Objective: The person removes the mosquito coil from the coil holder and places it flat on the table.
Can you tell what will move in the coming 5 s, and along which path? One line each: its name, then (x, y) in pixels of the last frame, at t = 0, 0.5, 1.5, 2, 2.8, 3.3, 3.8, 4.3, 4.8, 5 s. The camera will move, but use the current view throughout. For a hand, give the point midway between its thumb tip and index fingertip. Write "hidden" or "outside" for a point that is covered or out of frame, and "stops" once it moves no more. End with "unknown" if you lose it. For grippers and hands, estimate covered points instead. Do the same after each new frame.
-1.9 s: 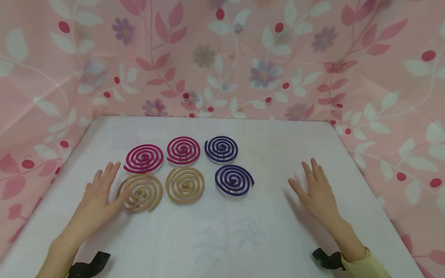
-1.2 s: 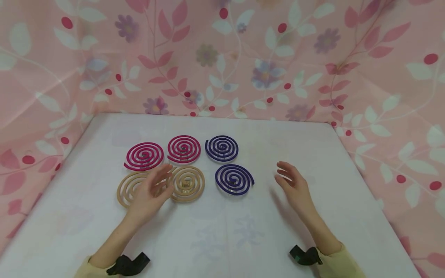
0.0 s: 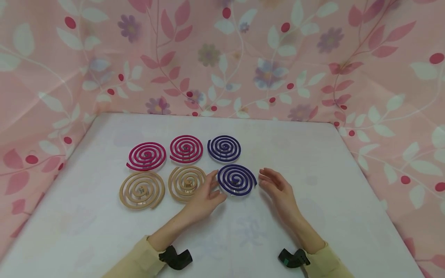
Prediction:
purple mosquito coil: (236, 180) (236, 180) (236, 179) (236, 179) (237, 178) (243, 172) (250, 161) (257, 150) (262, 141) (264, 141)
left hand: (220, 183) (219, 185) (218, 186) (218, 184) (219, 180) (224, 172) (232, 163) (240, 151) (247, 142) (251, 143)
right hand: (262, 176) (260, 179) (259, 181) (260, 180) (260, 179) (263, 171) (267, 158) (274, 148) (278, 143) (281, 143)

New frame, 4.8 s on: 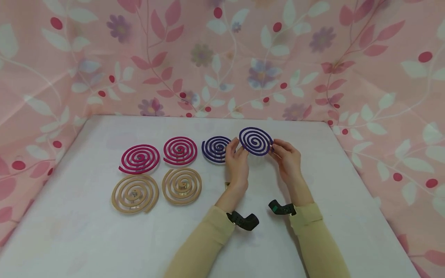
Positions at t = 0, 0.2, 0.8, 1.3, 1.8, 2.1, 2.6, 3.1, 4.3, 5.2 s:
left hand: (242, 143) (245, 143) (248, 152) (249, 152) (248, 152) (248, 151) (250, 150) (250, 148) stops

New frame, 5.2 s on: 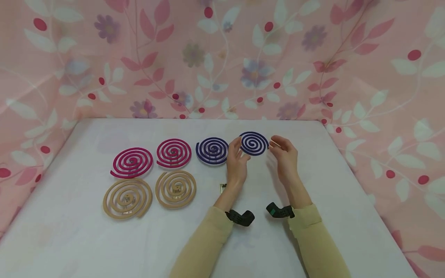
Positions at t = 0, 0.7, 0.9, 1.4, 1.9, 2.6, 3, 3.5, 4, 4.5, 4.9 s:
left hand: (244, 146) (193, 141) (184, 135) (179, 134) (184, 137) (189, 141) (190, 142) stops
right hand: (272, 141) (250, 131) (247, 130) (247, 134) (235, 141) (230, 148) (228, 149) (228, 149) (227, 147) (229, 146) (231, 145)

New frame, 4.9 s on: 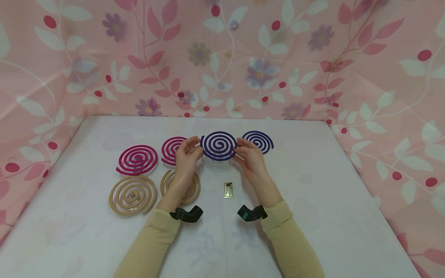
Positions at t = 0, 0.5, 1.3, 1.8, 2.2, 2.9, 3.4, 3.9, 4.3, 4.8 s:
purple mosquito coil: (219, 145) (221, 145) (224, 144) (226, 145) (225, 143) (230, 146) (239, 149) (247, 155) (256, 161) (263, 163)
left hand: (198, 142) (199, 141) (203, 141) (205, 143) (205, 142) (209, 145) (219, 147) (229, 154) (239, 159) (248, 160)
right hand: (235, 144) (237, 142) (240, 139) (242, 137) (243, 137) (247, 140) (258, 143) (265, 151) (274, 156) (282, 160)

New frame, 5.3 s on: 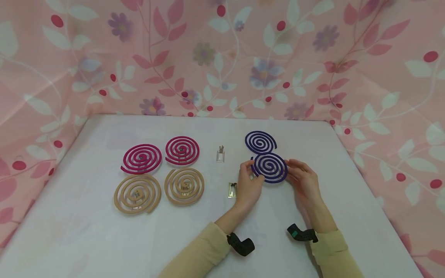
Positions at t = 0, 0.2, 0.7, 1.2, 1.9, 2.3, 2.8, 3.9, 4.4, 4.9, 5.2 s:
purple mosquito coil: (269, 168) (269, 169) (268, 168) (265, 162) (262, 158) stops
left hand: (257, 169) (257, 170) (257, 170) (255, 162) (248, 155) (248, 155) (244, 157) (244, 155) (232, 153) (169, 163) (163, 168)
right hand: (288, 164) (287, 166) (287, 167) (285, 163) (281, 157) (280, 157) (279, 157) (278, 155) (268, 151) (237, 155) (222, 156)

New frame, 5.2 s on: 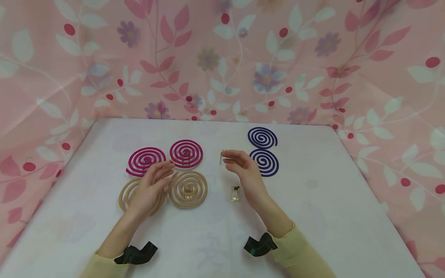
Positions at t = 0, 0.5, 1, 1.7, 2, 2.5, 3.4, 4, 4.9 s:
tan mosquito coil: (188, 189) (188, 189) (188, 189) (188, 189) (188, 189) (188, 187) (189, 185) (191, 183) (196, 179)
left hand: (168, 170) (165, 174) (168, 180) (171, 182) (171, 183) (171, 182) (171, 182) (171, 179) (175, 177)
right hand: (225, 158) (211, 173) (208, 179) (202, 184) (202, 184) (202, 183) (204, 182) (206, 179) (212, 172)

